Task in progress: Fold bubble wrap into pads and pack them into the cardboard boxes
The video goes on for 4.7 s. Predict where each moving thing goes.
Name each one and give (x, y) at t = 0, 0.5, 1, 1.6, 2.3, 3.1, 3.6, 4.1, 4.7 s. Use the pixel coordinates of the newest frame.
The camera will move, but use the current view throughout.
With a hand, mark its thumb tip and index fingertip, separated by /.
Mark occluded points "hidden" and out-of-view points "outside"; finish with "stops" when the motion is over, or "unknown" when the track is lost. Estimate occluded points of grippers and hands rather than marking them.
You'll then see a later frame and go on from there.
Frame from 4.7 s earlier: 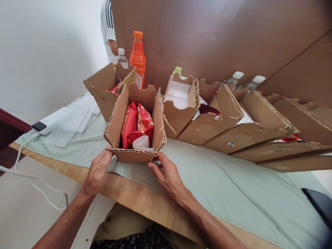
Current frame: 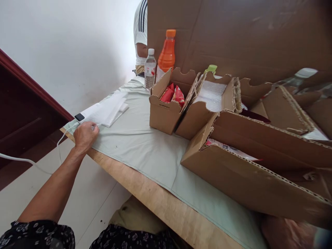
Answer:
open cardboard box with assorted snack packets: hidden hidden (288, 179) (288, 179) (253, 163) (262, 165) stops
bubble wrap strip: (99, 118) (105, 110) (153, 172) (228, 222) (227, 223) (219, 217) (212, 214) outside outside
left hand: (96, 127)/(97, 126) (101, 109)/(102, 108) (186, 191)/(192, 182) (187, 193)/(192, 184) (197, 168)/(193, 160) (194, 204)/(201, 200) (173, 175)/(170, 164) (174, 192)/(178, 187) outside

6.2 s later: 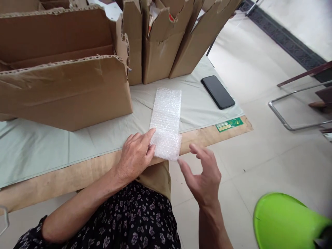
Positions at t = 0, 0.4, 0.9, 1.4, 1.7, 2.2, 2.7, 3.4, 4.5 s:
bubble wrap strip: (166, 124) (164, 125) (159, 130) (155, 134) (154, 132) (155, 139) (157, 138) (154, 147) hidden
left hand: (149, 142)/(155, 129) (151, 153)/(154, 140) (148, 147)/(153, 142) (147, 154)/(154, 147) (144, 143)/(148, 137) (143, 150)/(149, 142) (148, 145)/(150, 132) (138, 149)/(150, 125) (10, 112)/outside
right hand: (177, 156)/(185, 142) (174, 157)/(167, 152) (177, 161)/(179, 152) (169, 155)/(163, 147) (168, 154)/(169, 141) (170, 150)/(166, 142) (166, 146)/(163, 135) (167, 152)/(160, 149) unknown

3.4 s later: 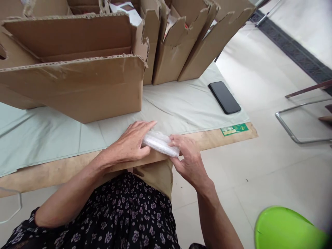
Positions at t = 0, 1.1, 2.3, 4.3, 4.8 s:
open cardboard box with assorted snack packets: (78, 68) (78, 68) (78, 68) (77, 121) outside
bubble wrap strip: (161, 144) hidden (114, 65) stops
left hand: (145, 145)/(158, 123) (42, 98)/(5, 57) (70, 115)/(36, 89) (45, 145)/(30, 130) unknown

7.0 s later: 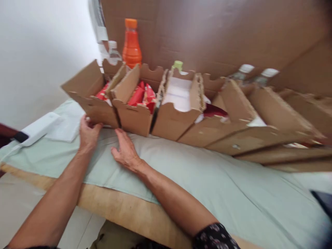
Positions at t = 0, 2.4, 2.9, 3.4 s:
open cardboard box with assorted snack packets: (98, 95) (129, 134) stops
left hand: (103, 122)/(92, 114) (196, 188)/(201, 181) stops

